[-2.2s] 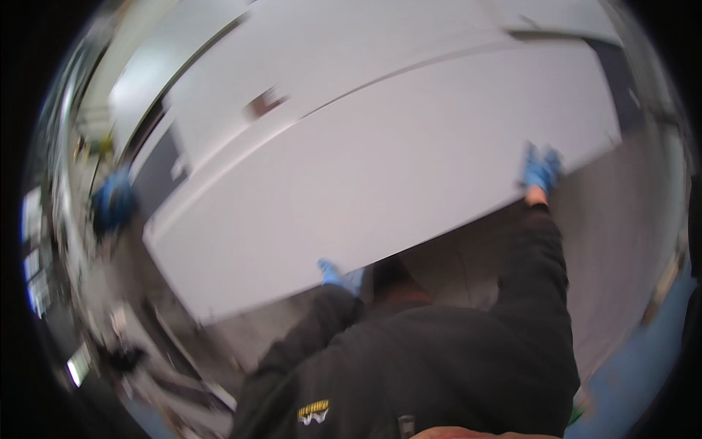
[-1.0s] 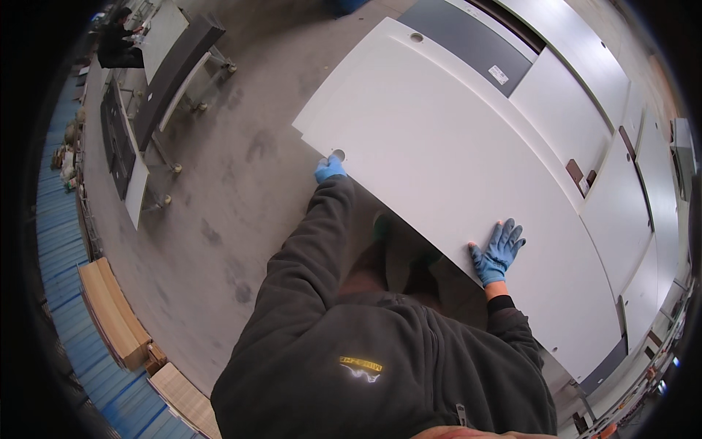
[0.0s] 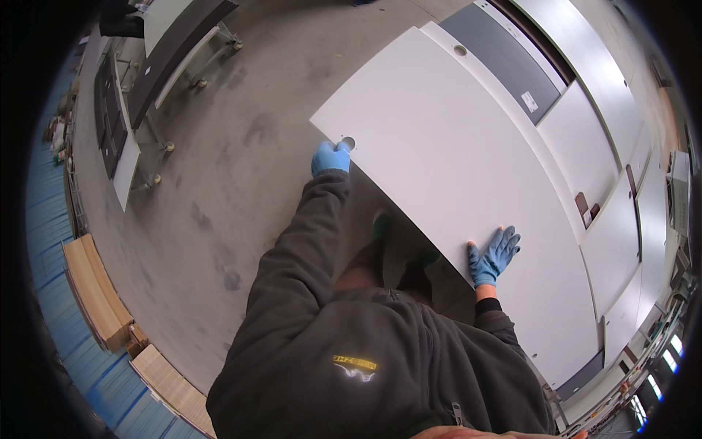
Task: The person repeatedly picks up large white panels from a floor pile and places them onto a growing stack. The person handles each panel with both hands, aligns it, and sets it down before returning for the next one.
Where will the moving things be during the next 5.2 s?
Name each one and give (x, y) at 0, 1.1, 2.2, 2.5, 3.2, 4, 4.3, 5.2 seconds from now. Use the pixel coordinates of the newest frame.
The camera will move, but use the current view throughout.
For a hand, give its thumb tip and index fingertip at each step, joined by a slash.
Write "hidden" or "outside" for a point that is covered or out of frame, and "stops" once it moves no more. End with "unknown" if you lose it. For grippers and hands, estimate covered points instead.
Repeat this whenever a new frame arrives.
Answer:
long white panel with round hinge holes: (488, 209) (476, 163) (441, 135) (440, 148) (432, 161) (505, 216) (532, 256) (545, 303)
left hand: (347, 144)/(336, 151) (343, 104)/(342, 104) (345, 106)/(339, 97) (341, 138)/(342, 145) (344, 138)/(344, 148) (323, 122)/(327, 117) (395, 153)/(411, 120) (466, 280)/(496, 273)
right hand: (469, 242)/(504, 228) (398, 102)/(429, 79) (382, 70)/(391, 56) (386, 70)/(392, 57) (382, 72)/(388, 59) (426, 140)/(456, 130) (477, 201)/(502, 205) (497, 347)/(493, 352)

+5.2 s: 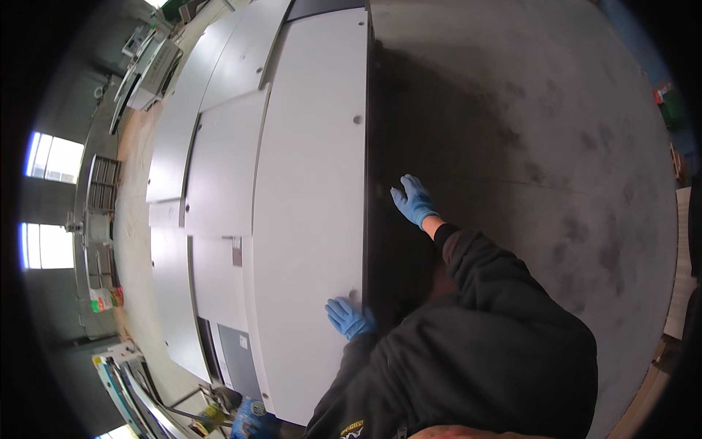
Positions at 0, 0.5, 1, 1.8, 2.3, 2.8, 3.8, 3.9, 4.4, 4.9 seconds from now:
long white panel with round hinge holes: (313, 203) (319, 125) (315, 111) (315, 115) (314, 115) (314, 130) (318, 70) (318, 67) (316, 68) (321, 109)
left hand: (366, 306)/(338, 295) (370, 149)/(341, 134) (365, 147)/(336, 136) (362, 148)/(334, 137) (362, 146)/(334, 136) (367, 144)/(338, 133) (351, 79)/(329, 70) (351, 80)/(329, 70) (356, 79)/(331, 72) (372, 134)/(348, 120)
right hand: (392, 190)/(403, 177) (363, 98)/(376, 95) (355, 93)/(366, 89) (355, 91)/(365, 90) (355, 91)/(364, 90) (357, 89)/(367, 90) (362, 34)/(366, 40) (362, 34)/(366, 40) (362, 33)/(368, 39) (365, 32)/(373, 40)

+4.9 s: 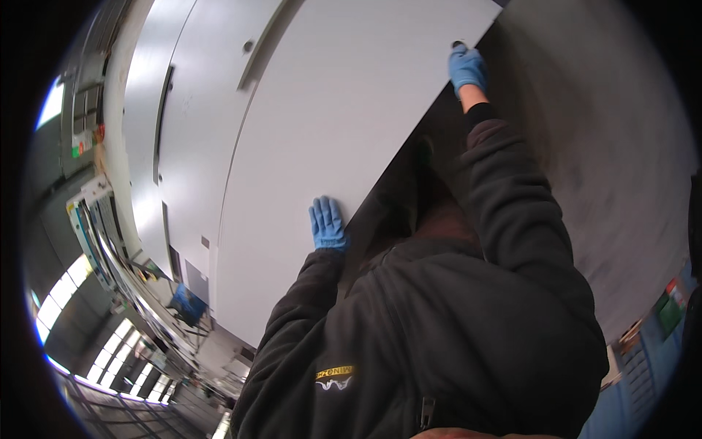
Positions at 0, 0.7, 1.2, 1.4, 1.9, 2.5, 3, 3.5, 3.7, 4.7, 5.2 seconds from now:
long white panel with round hinge holes: (302, 181) (283, 213) (270, 249) (271, 244) (270, 251) (259, 263) (260, 266) (262, 276) (260, 269) (265, 276) (262, 292)
left hand: (350, 223)/(332, 199) (343, 215)/(327, 197) (321, 238)/(304, 224) (318, 235)/(302, 223) (381, 306)/(367, 306) (281, 292)/(290, 287) (287, 290)/(292, 287) (283, 296)/(290, 291) (282, 295)/(292, 289) (297, 289)/(305, 286) (275, 321)/(282, 318)
right hand: (459, 44)/(461, 58) (329, 166)/(329, 136) (342, 222)/(318, 225) (347, 215)/(317, 219) (323, 244)/(289, 243) (325, 239)/(290, 237) unknown

